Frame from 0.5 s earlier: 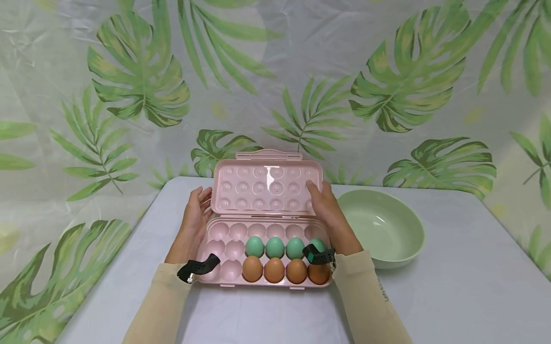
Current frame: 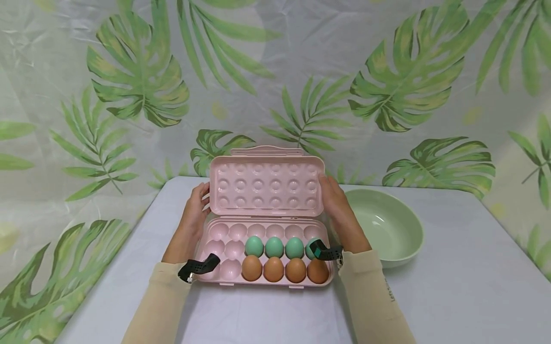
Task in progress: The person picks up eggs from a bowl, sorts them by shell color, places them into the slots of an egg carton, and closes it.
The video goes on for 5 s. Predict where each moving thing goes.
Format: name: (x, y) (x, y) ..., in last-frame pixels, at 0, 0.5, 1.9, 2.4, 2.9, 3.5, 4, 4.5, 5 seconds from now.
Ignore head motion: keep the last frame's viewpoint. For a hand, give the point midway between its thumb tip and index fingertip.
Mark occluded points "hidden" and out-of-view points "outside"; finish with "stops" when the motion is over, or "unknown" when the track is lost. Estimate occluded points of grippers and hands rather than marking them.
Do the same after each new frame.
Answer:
pink egg carton lid: (267, 184) (264, 185) (263, 194) (262, 202) (262, 214) (263, 233) (262, 243) (262, 247) (262, 248)
left hand: (212, 183) (206, 178) (202, 171) (201, 181) (203, 201) (220, 232) (230, 248) (228, 259) (227, 266)
right hand: (327, 174) (327, 170) (330, 169) (330, 182) (329, 206) (317, 235) (307, 259) (302, 269) (300, 274)

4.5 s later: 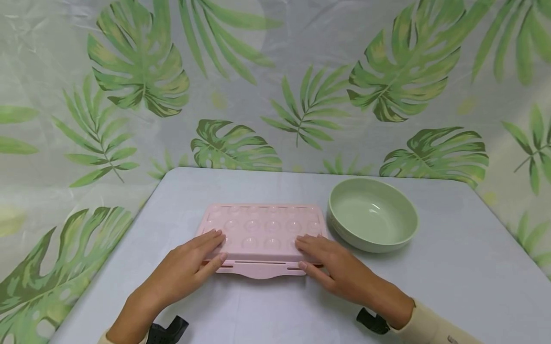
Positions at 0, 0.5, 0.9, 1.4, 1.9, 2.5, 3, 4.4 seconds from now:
left hand: (229, 245) (228, 252) (232, 257) (234, 259) (231, 260) (231, 258) (231, 258) (233, 250)

